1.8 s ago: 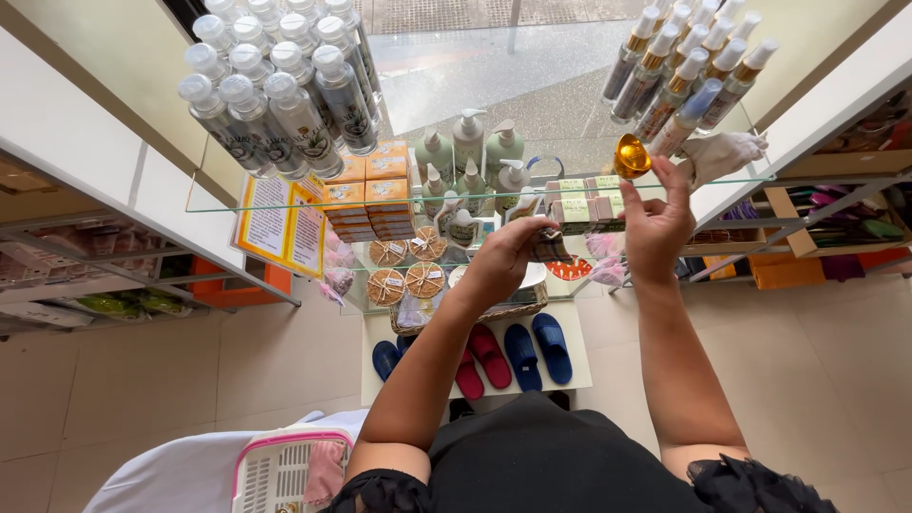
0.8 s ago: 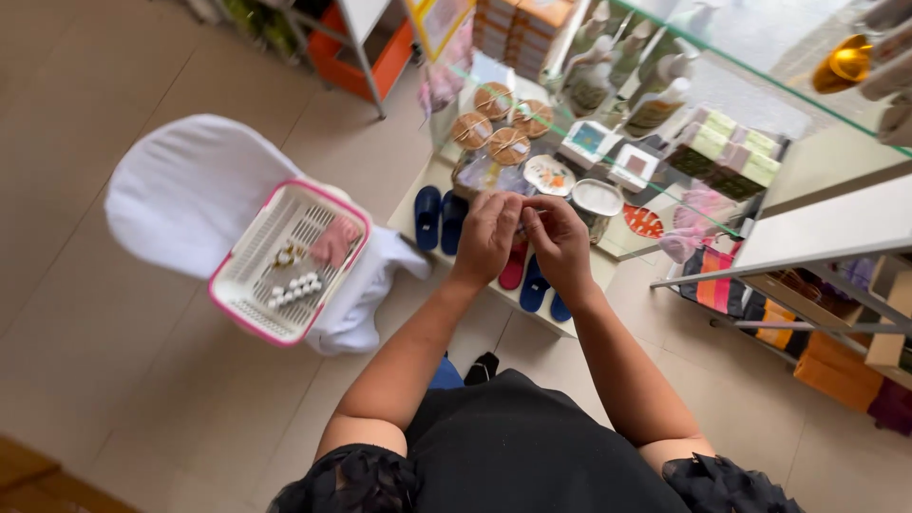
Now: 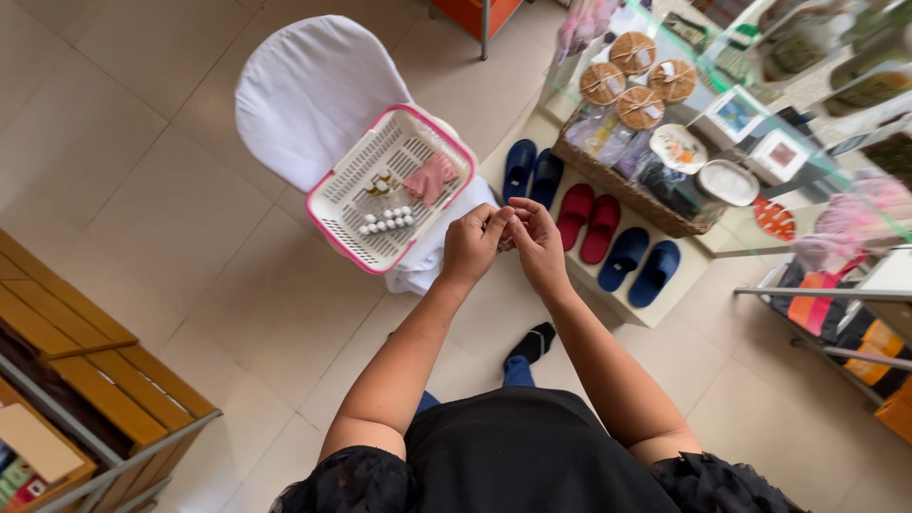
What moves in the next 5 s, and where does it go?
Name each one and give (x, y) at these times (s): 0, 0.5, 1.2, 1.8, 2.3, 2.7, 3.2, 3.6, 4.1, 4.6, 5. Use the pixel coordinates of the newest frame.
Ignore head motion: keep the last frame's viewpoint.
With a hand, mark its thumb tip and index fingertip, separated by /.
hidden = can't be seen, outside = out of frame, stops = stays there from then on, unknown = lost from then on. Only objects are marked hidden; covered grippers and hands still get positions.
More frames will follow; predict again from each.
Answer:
plaid cloth: (506, 235) (341, 243) (358, 245) (364, 234) (352, 235) (334, 230) (306, 215) (282, 216) (401, 196) (576, 214) (666, 143)
clear organizer rack of small bottles: (385, 214) (385, 214) (385, 214) (390, 208) (385, 198) (375, 196) (354, 183) (357, 181) (503, 158) (687, 162) (823, 84)
left hand: (510, 208)/(504, 235) (338, 207)/(340, 205) (355, 223)/(354, 213) (363, 213)/(358, 210) (349, 209)/(348, 197) (333, 201)/(336, 186) (307, 187)/(315, 167) (288, 190)/(307, 163) (413, 174)/(448, 136) (596, 181)/(633, 137) (697, 97)/(761, 28)
right hand: (512, 218)/(512, 200) (403, 208)/(406, 201) (403, 182)/(407, 185) (394, 174)/(409, 191) (389, 163)/(409, 184) (387, 171)/(403, 180) (370, 170)/(381, 168) (384, 184)/(396, 176) (555, 169)/(557, 163) (765, 179)/(745, 180) outside/(873, 133)

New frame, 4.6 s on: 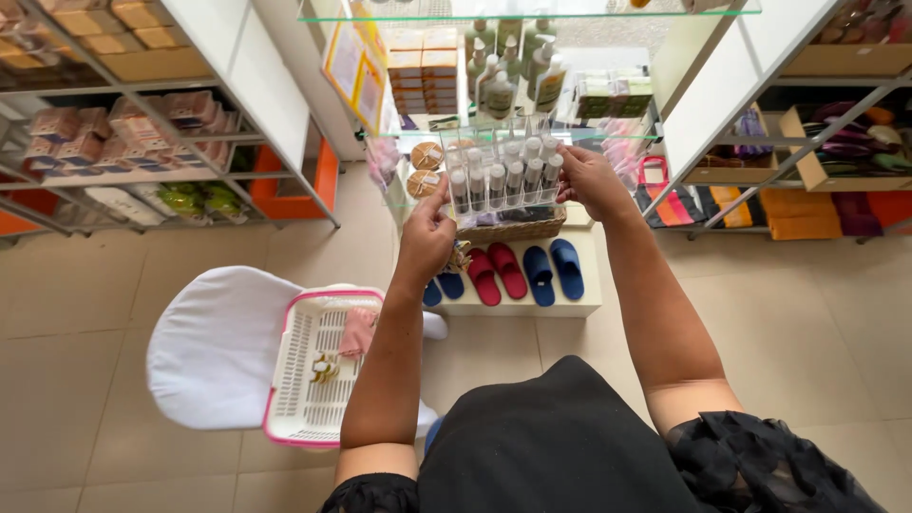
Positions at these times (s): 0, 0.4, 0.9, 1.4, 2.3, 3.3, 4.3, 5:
plaid cloth: (457, 256) (468, 164) (468, 59) (479, 25) (476, 23) outside hidden hidden
clear organizer rack of small bottles: (502, 168) (524, 66) outside outside outside outside stops
small dark bottle with white cap: (475, 160) (475, 160) (475, 160) (475, 160) (475, 160) (475, 160) outside outside
left hand: (450, 223)/(449, 178) (460, 125)/(457, 65) (459, 15)/outside outside outside outside outside outside
right hand: (558, 142)/(550, 153) (592, 43)/(582, 73) outside outside outside outside outside outside

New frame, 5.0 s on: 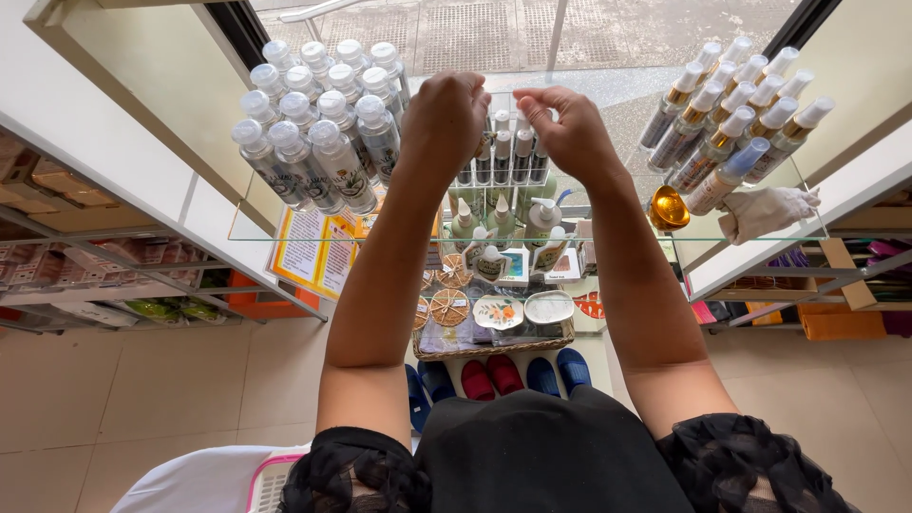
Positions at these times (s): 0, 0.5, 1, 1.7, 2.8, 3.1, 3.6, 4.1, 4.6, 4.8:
plaid cloth: hidden hidden (480, 178) (498, 218) (447, 243) (453, 262) (471, 269) (493, 292) (531, 319) (572, 343)
small dark bottle with white cap: hidden hidden (562, 106) (557, 113) (546, 125) stops
left hand: (483, 96)/(476, 81) (488, 123)/(484, 118) (488, 122)/(491, 113) (505, 160)/(508, 143) (431, 185)/(434, 171) (430, 210)/(441, 205) (447, 229)/(464, 217) (456, 277)/(465, 245) (542, 346)/(510, 299) (576, 374)/(581, 361)
right hand: (526, 105)/(517, 99) (541, 119)/(540, 119) (581, 80)/(580, 69) (569, 97)/(556, 86) (556, 108)/(555, 100) (563, 161)/(561, 148) (479, 281)/(487, 234) (496, 310)/(501, 292) (539, 335)/(561, 319) (581, 357)/(605, 347)

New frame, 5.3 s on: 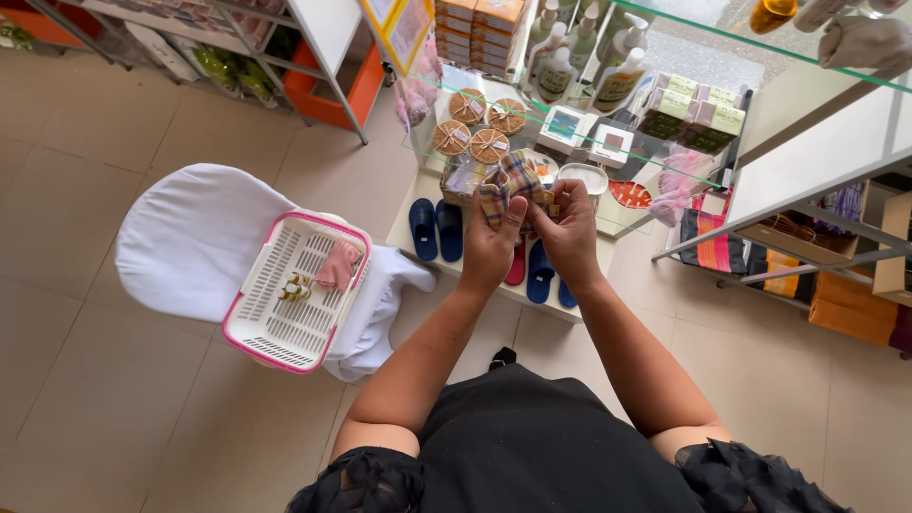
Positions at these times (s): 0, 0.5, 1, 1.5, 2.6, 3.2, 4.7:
plaid cloth: (513, 185) (380, 203) (409, 170) (541, 9) outside (517, 43) (513, 125)
left hand: (522, 203)/(515, 181) (366, 218)/(353, 173) (389, 116)/(422, 155) outside outside outside (496, 77)/(502, 63)
right hand: (525, 200)/(552, 193) (386, 226)/(408, 228) (486, 149)/(484, 148) outside outside outside (511, 128)/(523, 104)

